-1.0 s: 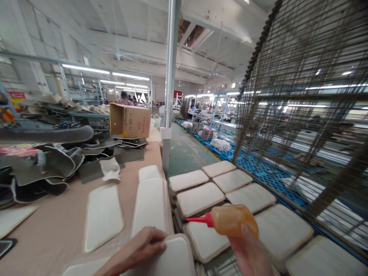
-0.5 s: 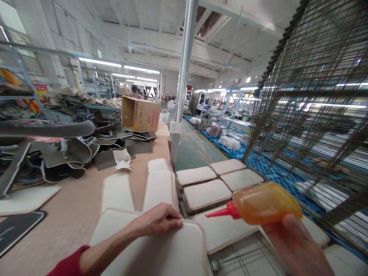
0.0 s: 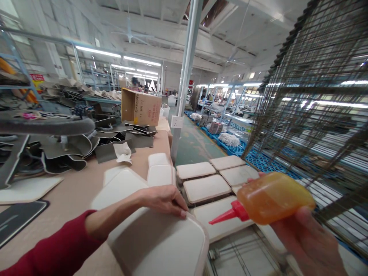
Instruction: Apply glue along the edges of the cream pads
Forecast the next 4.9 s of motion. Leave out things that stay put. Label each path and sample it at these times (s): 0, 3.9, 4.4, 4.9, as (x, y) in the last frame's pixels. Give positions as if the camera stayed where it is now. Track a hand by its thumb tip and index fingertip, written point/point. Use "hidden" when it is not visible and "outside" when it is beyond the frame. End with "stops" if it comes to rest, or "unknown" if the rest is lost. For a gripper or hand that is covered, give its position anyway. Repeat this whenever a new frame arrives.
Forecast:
amber glue bottle with red nozzle: (271, 199) (252, 222) hidden hidden
cream rounded rectangular pad: (152, 234) (141, 230) (140, 231) (148, 225)
left hand: (192, 219)/(187, 227) (172, 191)/(164, 196) (167, 182)/(163, 186) (166, 180)/(162, 184)
right hand: (293, 202)/(272, 181) (270, 234)/(244, 208) unknown

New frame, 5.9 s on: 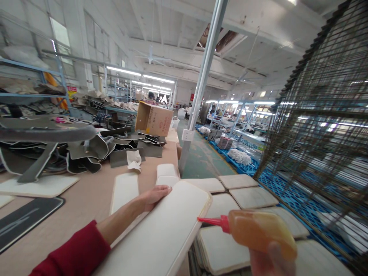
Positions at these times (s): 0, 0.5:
right hand: (270, 238)/(260, 218) (271, 242)/(267, 223)

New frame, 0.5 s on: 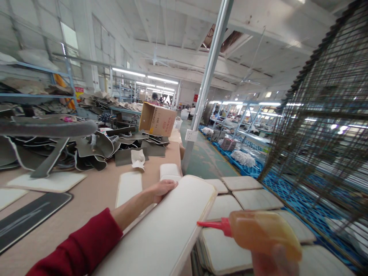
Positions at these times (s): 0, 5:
left hand: (181, 184)/(176, 188) (177, 219)/(184, 217)

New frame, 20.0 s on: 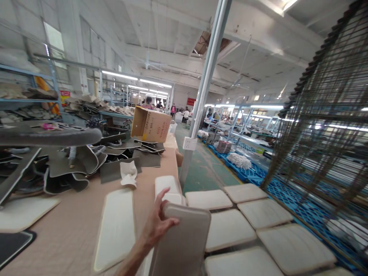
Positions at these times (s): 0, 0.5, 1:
cream rounded rectangular pad: (181, 245) outside outside
left hand: (177, 219)/(170, 193) outside/(219, 250) unknown

